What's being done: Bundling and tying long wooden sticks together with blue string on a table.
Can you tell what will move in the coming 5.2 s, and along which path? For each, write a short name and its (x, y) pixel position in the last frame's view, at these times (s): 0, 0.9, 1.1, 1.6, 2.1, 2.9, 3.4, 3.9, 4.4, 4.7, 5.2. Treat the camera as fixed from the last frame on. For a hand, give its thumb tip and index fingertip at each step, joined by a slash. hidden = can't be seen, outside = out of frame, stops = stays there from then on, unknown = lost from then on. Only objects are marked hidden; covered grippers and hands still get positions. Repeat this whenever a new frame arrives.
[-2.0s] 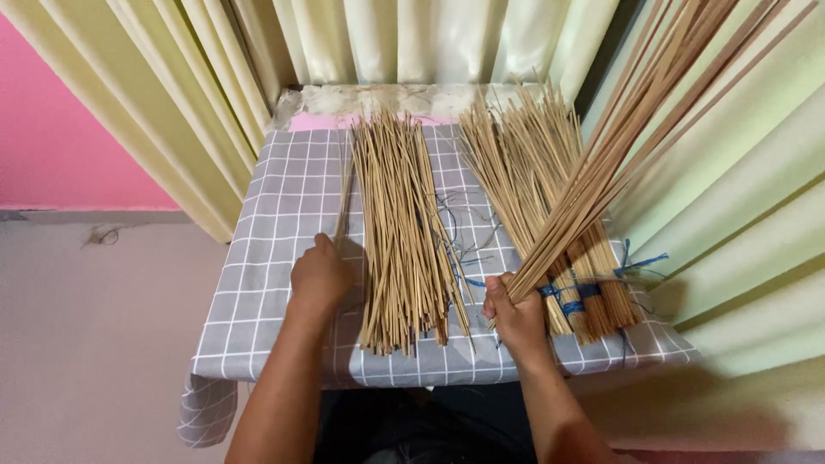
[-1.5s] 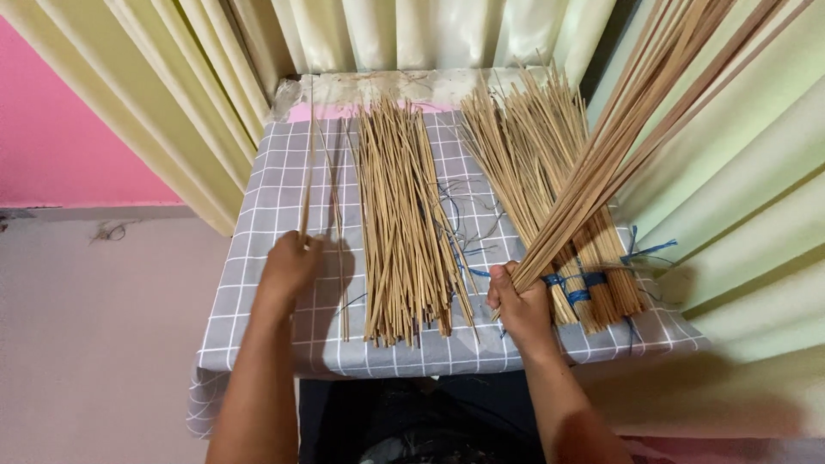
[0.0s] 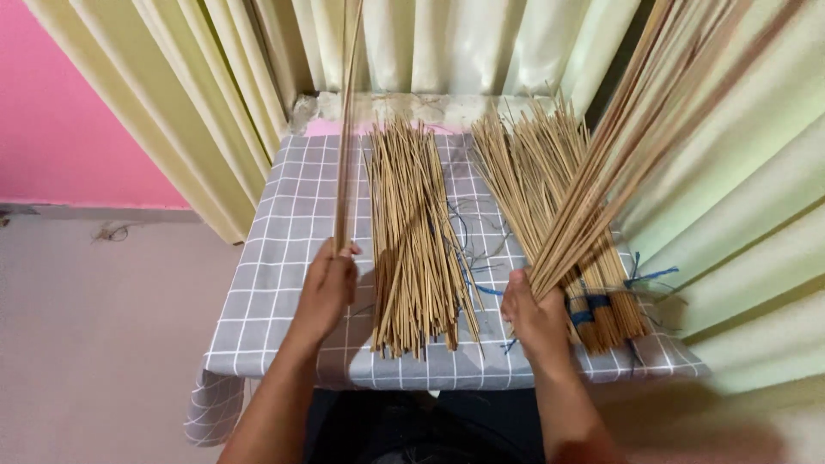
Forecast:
large bundle of long wooden sticks: (619, 135) (570, 145) (557, 153) (566, 158) (574, 165) (591, 169) (618, 204) (693, 182) (624, 174) (569, 153) (569, 160)
small bunch of thin wooden sticks: (346, 135) (414, 167) (461, 183) (452, 193) (468, 198) (482, 233) hidden hidden hidden hidden hidden
left hand: (344, 251)/(358, 250) (412, 290)/(427, 290) (425, 299)/(428, 305) (429, 307)/(429, 320) (430, 312)/(432, 327) (462, 338)/(448, 327) (473, 358)/(453, 349) (446, 376)/(443, 356) (396, 323)/(394, 322) (408, 281)/(384, 283) (372, 279)/(365, 277)
right hand: (518, 263)/(512, 306) (452, 269)/(448, 267) (433, 276)/(430, 277) (441, 277)/(435, 272) (451, 274)/(448, 280) (467, 281)/(456, 265) (481, 291)/(472, 300) (573, 234)/(576, 262) (512, 264)/(514, 302) (502, 271)/(506, 312) (502, 274)/(508, 312)

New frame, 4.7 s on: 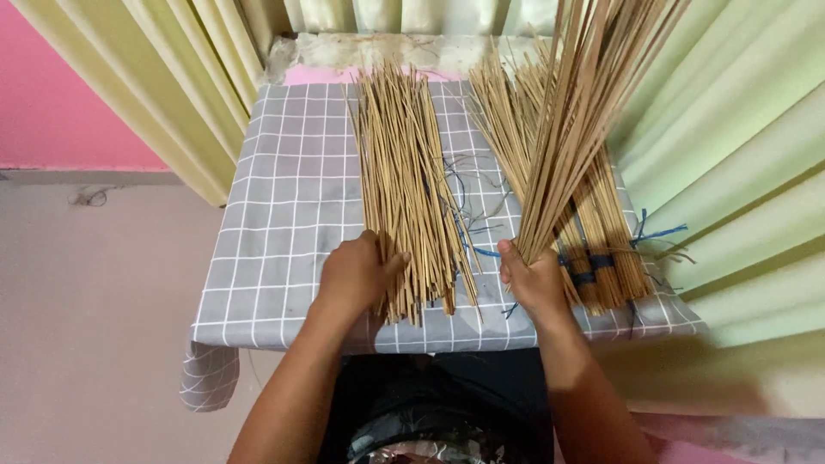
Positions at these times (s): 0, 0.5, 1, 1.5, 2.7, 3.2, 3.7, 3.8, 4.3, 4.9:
large bundle of long wooden sticks: (580, 103) (580, 112) (577, 108) (576, 94) (576, 94) (574, 98) (619, 84) (600, 95) (549, 111) (563, 109)
small bunch of thin wooden sticks: hidden (366, 202) (377, 196) (373, 187) (352, 171) (264, 91) (344, 103) (383, 120) (413, 142) (406, 139)
left hand: (401, 249)/(376, 250) (364, 248)/(356, 245) (398, 237)/(366, 243) (373, 232)/(363, 235) (350, 219)/(354, 219) (314, 219)/(322, 217) (354, 239)/(371, 229) (389, 249)/(403, 250) (414, 267)/(423, 284) (407, 265)/(422, 258)
right hand: (501, 235)/(506, 279) (502, 239)/(508, 279) (504, 238)/(507, 276) (503, 244)/(507, 281) (501, 243)/(505, 282) (500, 245)/(504, 282) (506, 228)/(493, 254) (478, 233)/(463, 233) (437, 245)/(428, 244) (449, 241)/(440, 239)

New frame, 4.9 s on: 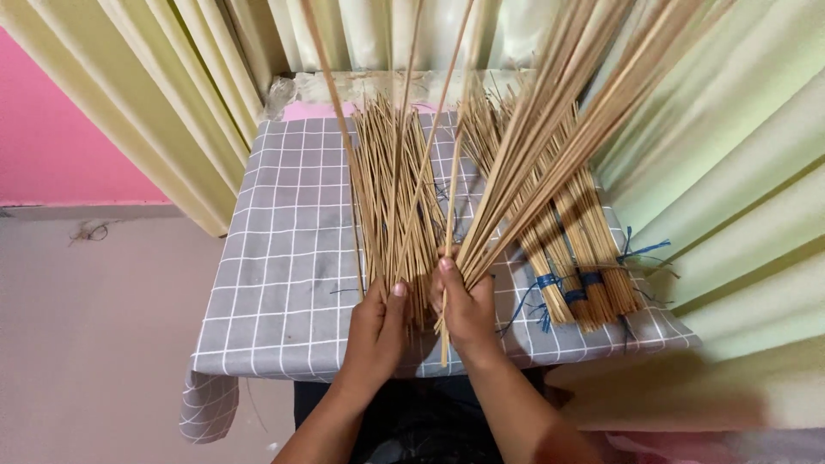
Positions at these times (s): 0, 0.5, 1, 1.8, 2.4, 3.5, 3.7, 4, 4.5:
large bundle of long wooden sticks: (541, 135) (523, 146) (526, 151) (542, 154) (544, 158) (525, 135) (406, 169) (209, 176) (183, 211)
small bunch of thin wooden sticks: (397, 168) (417, 177) (444, 181) (446, 202) (457, 187) hidden hidden hidden hidden
left hand: (402, 286)/(417, 279) (413, 293)/(425, 307) (418, 299)/(420, 317) (421, 302)/(429, 317) (468, 352)/(443, 307) (433, 316)/(421, 311) (446, 325)/(446, 263) (368, 307)/(364, 331) (393, 345)/(372, 374)
right hand: (442, 261)/(434, 260) (429, 270)/(422, 283) (422, 275)/(425, 275) (437, 266)/(430, 259) (438, 276)/(436, 280) (475, 274)/(486, 289) (424, 326)/(433, 329) (371, 401)/(385, 396) (365, 413)/(367, 398)

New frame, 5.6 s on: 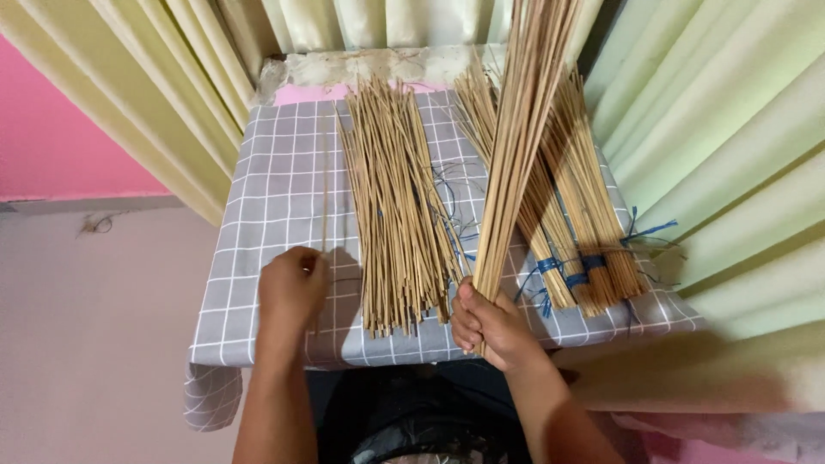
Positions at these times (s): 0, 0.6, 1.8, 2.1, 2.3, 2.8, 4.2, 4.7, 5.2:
large bundle of long wooden sticks: (518, 135) (350, 136) (94, 218) (137, 148) (116, 259) (154, 314) (260, 339) (240, 339) (229, 277)
single thin wooden stick: (324, 219) (326, 169) hidden hidden hidden hidden hidden hidden hidden
left hand: (321, 260)/(320, 261) (398, 288)/(396, 291) (277, 250)/(250, 258) (298, 235)/(289, 237) (295, 269)/(285, 285) (335, 330)/(331, 349) (381, 322)/(368, 312) (349, 308)/(335, 302) (339, 228)/(319, 235)
right hand: (460, 282)/(467, 306) (397, 318)/(391, 309) (411, 335)/(403, 297) (431, 313)/(425, 288) (388, 343)/(390, 284) (382, 356)/(378, 352) (462, 183)/(465, 172) unknown

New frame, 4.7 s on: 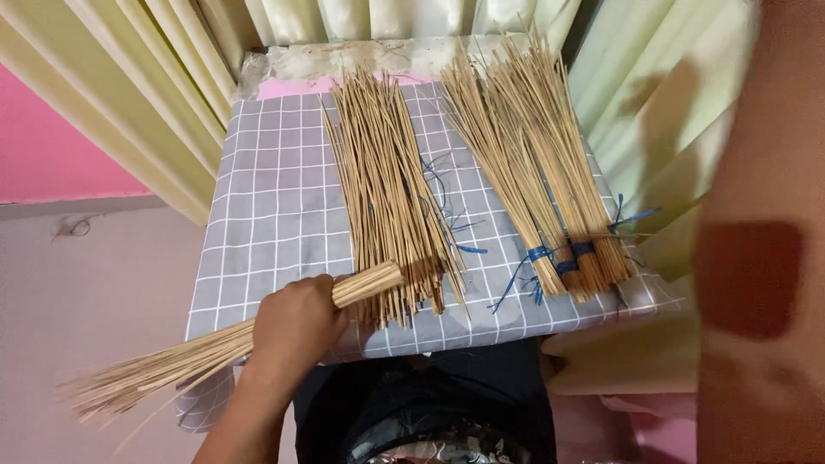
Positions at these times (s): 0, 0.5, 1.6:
large bundle of long wooden sticks: (232, 342) (219, 278) (230, 229)
left hand: (342, 306)/(327, 301) (330, 226)/(310, 234) (357, 161)/(348, 205)

